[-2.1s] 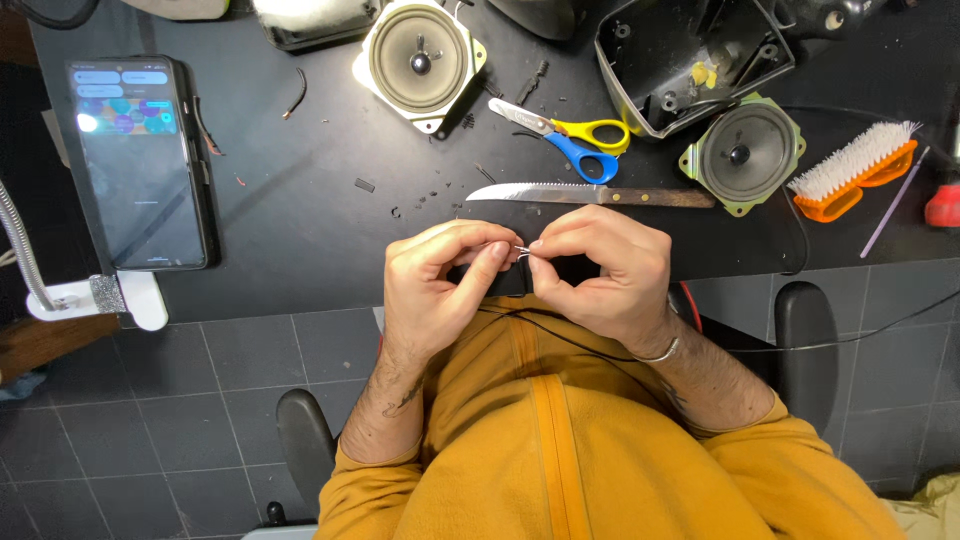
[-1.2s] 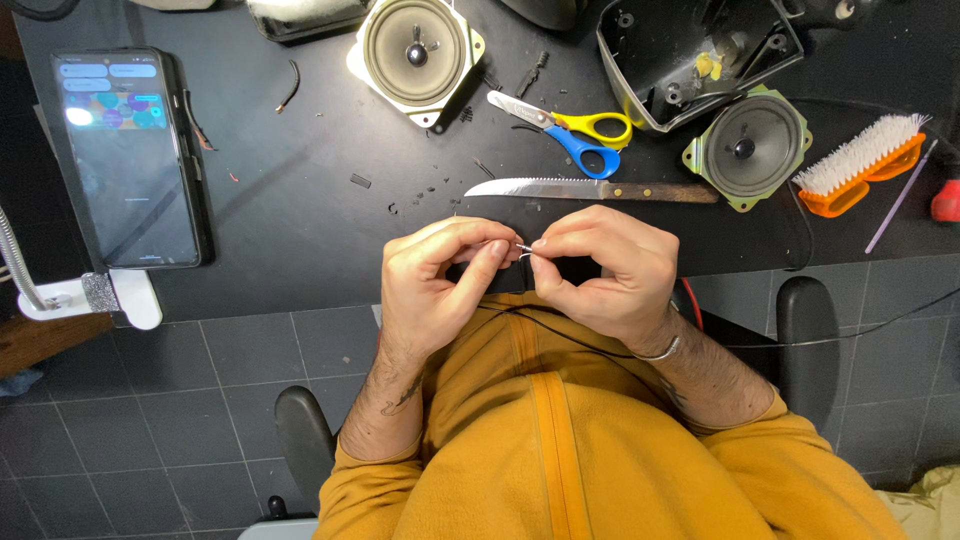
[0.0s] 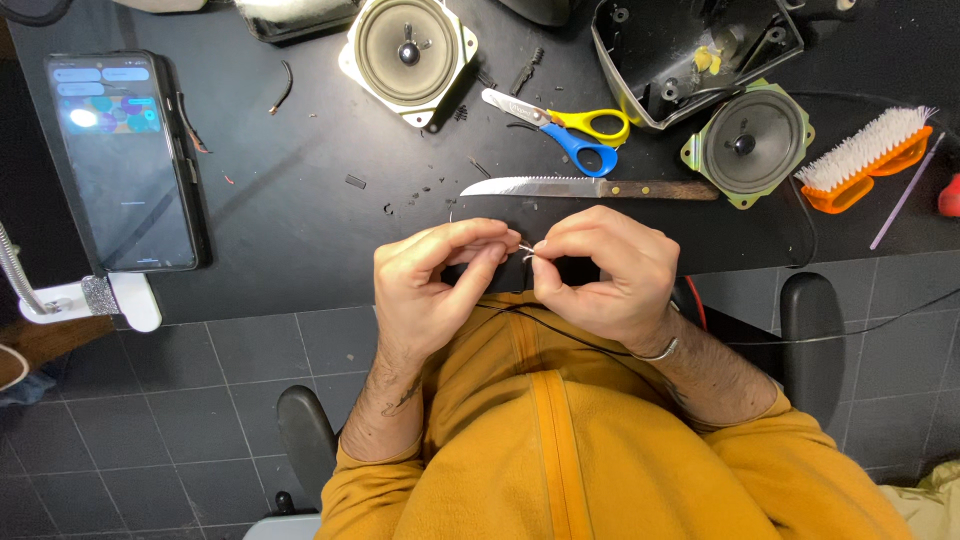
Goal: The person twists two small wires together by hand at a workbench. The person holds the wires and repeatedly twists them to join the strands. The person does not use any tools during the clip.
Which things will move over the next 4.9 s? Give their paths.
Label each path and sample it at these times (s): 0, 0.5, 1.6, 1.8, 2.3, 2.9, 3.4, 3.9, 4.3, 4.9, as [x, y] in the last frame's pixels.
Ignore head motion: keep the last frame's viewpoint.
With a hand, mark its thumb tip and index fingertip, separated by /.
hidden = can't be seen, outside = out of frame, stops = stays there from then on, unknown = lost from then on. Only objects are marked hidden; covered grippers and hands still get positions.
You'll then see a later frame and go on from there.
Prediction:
thin black cable with stripped wire ends: [570, 337] [564, 332] [549, 328] [546, 328] [545, 327] [554, 323] stops
left hand: [500, 242]/[506, 225] [522, 260]/[520, 228] [488, 249]/[492, 245] [491, 251]/[495, 249] [496, 249]/[500, 247] [487, 242]/[492, 273] [491, 252]/[500, 262] [490, 250]/[497, 252] stops
right hand: [533, 243]/[540, 253] [525, 256]/[528, 264] [517, 248]/[544, 228] [520, 250]/[550, 225] [516, 254]/[553, 231] [515, 255]/[555, 245] [518, 253]/[554, 240] [518, 254]/[547, 233] [518, 251]/[528, 238] [512, 254]/[516, 248]

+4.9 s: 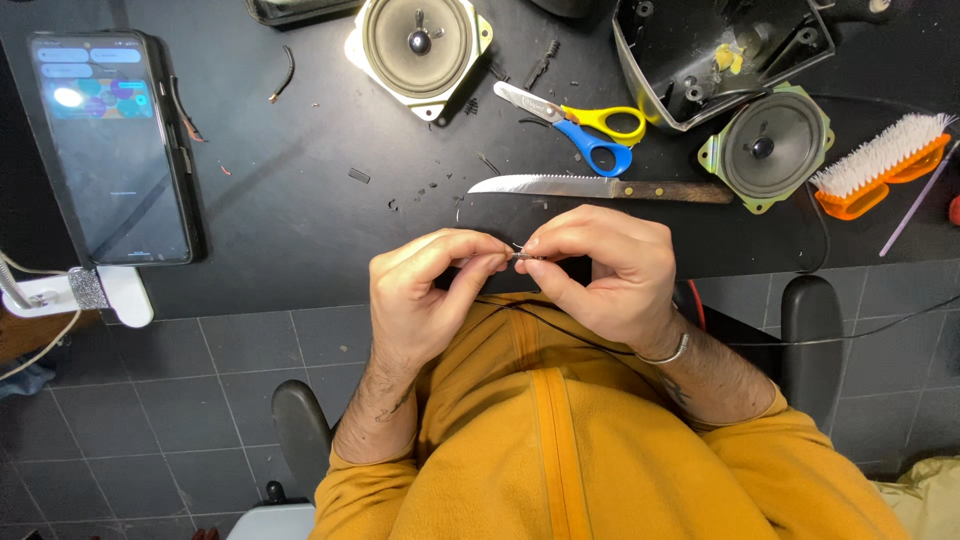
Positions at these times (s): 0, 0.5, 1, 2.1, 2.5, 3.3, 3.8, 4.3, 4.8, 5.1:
left hand: [502, 248]/[505, 250] [501, 249]/[504, 251] [502, 249]/[505, 250] [501, 250]/[507, 252] [502, 251]/[507, 254] [507, 247]/[506, 254] [514, 245]/[514, 244] [516, 250]/[522, 226] [512, 257]/[465, 192] [513, 264]/[464, 205]

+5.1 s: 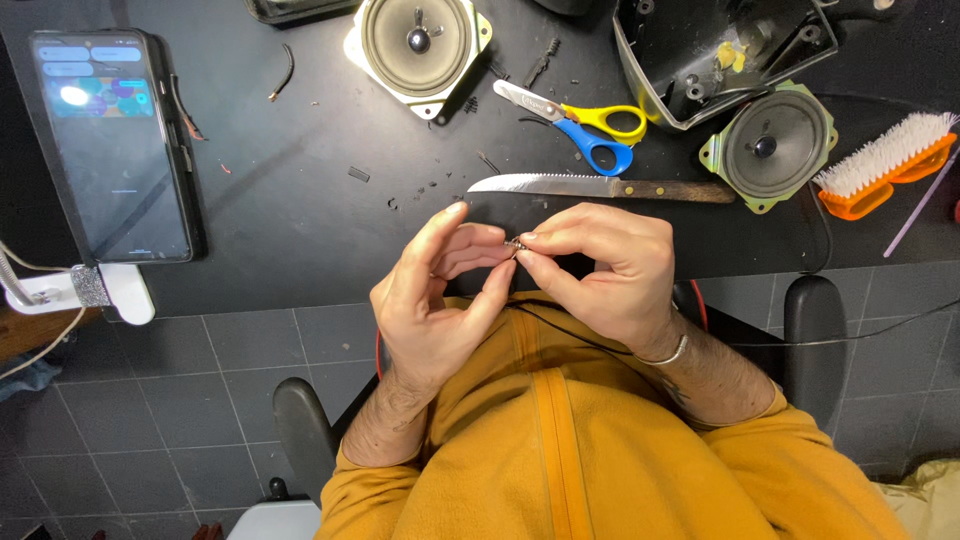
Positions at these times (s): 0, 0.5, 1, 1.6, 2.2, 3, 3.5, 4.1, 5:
small metal audio jack plug: [516, 245] [514, 245] [512, 260] [506, 267] [506, 261] hidden hidden hidden [533, 230]
left hand: [511, 262]/[462, 203] [507, 252]/[486, 208] [506, 250]/[515, 246] [512, 248]/[510, 243] [509, 239]/[518, 237] [511, 245]/[519, 238] [523, 235]/[508, 247] [554, 213]/[554, 205] [530, 250]/[524, 230]
right hand: [522, 246]/[526, 248] [522, 247]/[524, 251] [519, 251]/[513, 260] [516, 252]/[514, 262] [509, 252]/[513, 267] [517, 249]/[516, 254] [514, 242]/[528, 252] [515, 231]/[535, 229] [537, 232]/[549, 222]

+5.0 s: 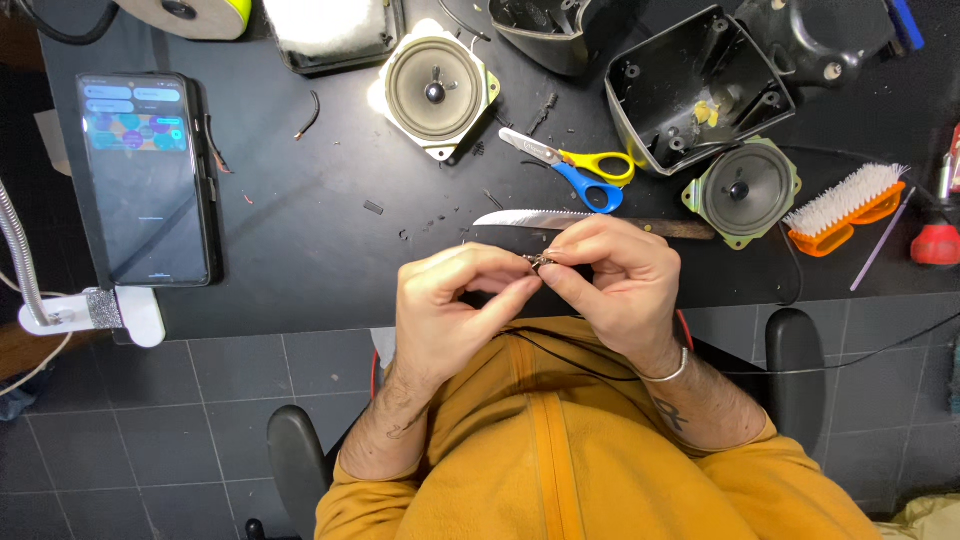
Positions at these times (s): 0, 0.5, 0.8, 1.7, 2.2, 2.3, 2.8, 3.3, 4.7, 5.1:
small metal audio jack plug: [537, 261] [533, 264] [529, 260] [532, 268] [529, 266] [529, 265] [526, 262] [529, 267] [535, 286] [534, 291]
left hand: [534, 280]/[529, 261] [523, 261]/[522, 265] [525, 265]/[526, 271] [526, 274]/[526, 260] [521, 266]/[524, 252] [523, 268]/[525, 251] [525, 271]/[522, 248] [521, 267]/[519, 261] [529, 276]/[532, 278] [528, 281]/[535, 284]
right hand: [540, 264]/[551, 255] [535, 270]/[542, 263] [535, 265]/[541, 257] [532, 270]/[541, 267] [530, 268]/[539, 263] [528, 267]/[538, 261] [526, 265]/[537, 265] [527, 270]/[535, 264] [546, 268]/[550, 274] [544, 270]/[557, 281]

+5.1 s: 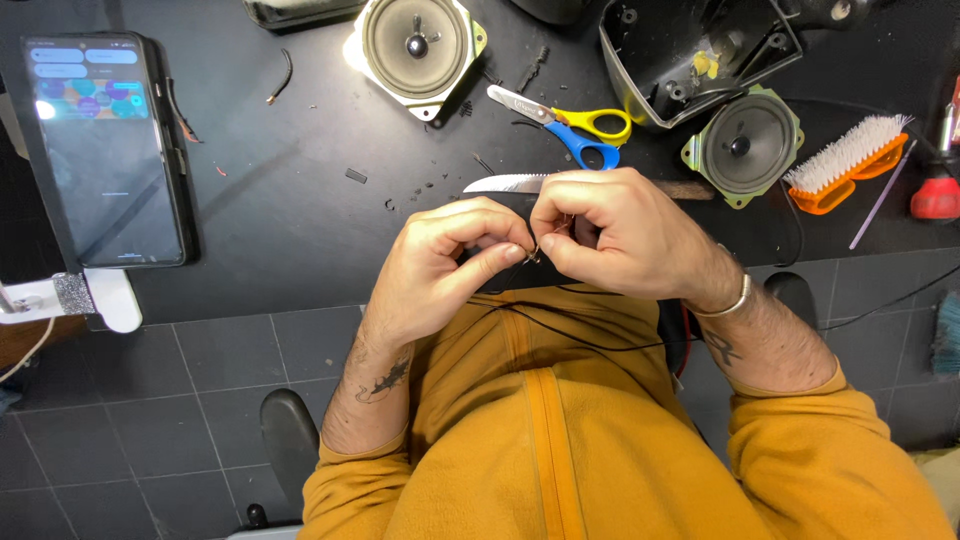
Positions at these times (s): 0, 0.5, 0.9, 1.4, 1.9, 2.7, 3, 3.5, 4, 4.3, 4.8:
small metal audio jack plug: [530, 256] [518, 253] [510, 262] [512, 263] [518, 262] [525, 260] [518, 253] [517, 255] [521, 262] stops
left hand: [523, 245]/[530, 249] [508, 238]/[518, 240] [509, 239]/[513, 245] [506, 242]/[514, 250] [508, 245]/[514, 256] [512, 246]/[527, 253] [503, 239]/[519, 243] [505, 244]/[519, 244] stops
right hand: [540, 234]/[553, 245] [534, 231]/[519, 217] [524, 245]/[512, 244] [535, 244]/[526, 244] [540, 243]/[533, 242] [540, 236]/[558, 261] [529, 231]/[526, 245] [542, 236]/[542, 253] [529, 247]/[531, 244] [534, 252]/[545, 248] [527, 230]/[573, 270]

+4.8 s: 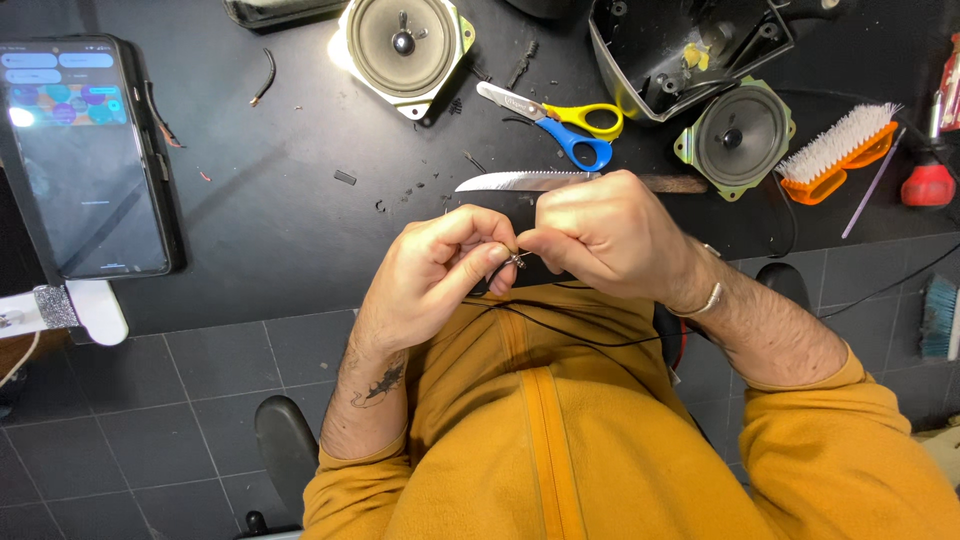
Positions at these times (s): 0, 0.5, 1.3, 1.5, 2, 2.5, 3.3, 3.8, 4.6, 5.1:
small metal audio jack plug: [516, 261] [509, 258] [515, 267] [517, 266] [525, 258] [531, 255] [520, 251] [521, 264] [527, 281] [523, 273]
left hand: [502, 245]/[516, 251] [496, 242]/[512, 247] [500, 253]/[516, 257] [505, 253]/[518, 258] [512, 253]/[524, 245] [522, 250]/[530, 244] [512, 241]/[518, 250] [513, 248]/[522, 256] [520, 264]/[529, 271] [515, 258]/[525, 261]
right hand: [520, 226]/[568, 265] [538, 242]/[534, 251] [520, 251]/[545, 257] [518, 235]/[561, 263] [510, 221]/[562, 258] [521, 213]/[558, 260] [526, 226]/[531, 234] [531, 240]/[540, 253] [536, 267]/[541, 265] [551, 262]/[527, 242]

